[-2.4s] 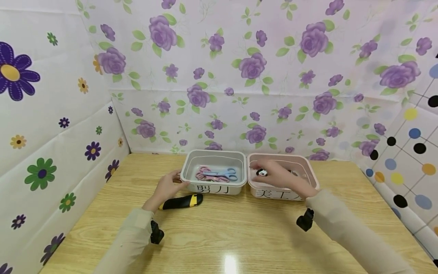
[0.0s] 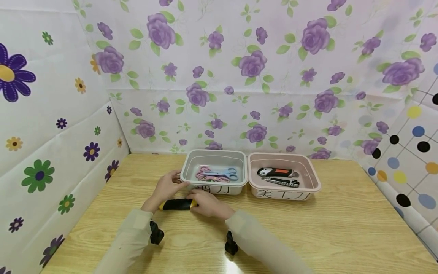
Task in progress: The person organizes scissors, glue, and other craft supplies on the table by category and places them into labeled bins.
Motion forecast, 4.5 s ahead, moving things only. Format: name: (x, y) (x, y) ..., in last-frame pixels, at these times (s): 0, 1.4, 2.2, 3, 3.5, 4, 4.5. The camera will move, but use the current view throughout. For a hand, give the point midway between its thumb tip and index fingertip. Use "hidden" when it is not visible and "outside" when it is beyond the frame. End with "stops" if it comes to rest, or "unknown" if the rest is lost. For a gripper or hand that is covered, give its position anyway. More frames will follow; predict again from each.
yellow and black utility knife: (179, 204) (201, 208) (220, 193) (258, 172) (276, 171) (279, 176) (278, 179)
right hand: (186, 201) (209, 205) (228, 191) (263, 171) (282, 170) (285, 174) (282, 175)

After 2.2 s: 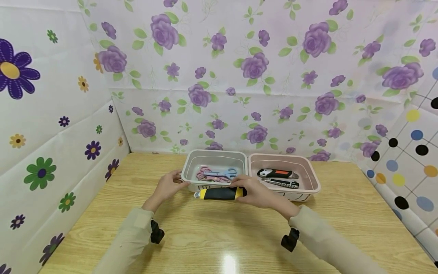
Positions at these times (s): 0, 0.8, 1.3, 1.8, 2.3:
yellow and black utility knife: (221, 193) (259, 172) (277, 172) (280, 177) (278, 180)
right hand: (229, 191) (264, 172) (282, 171) (286, 175) (282, 176)

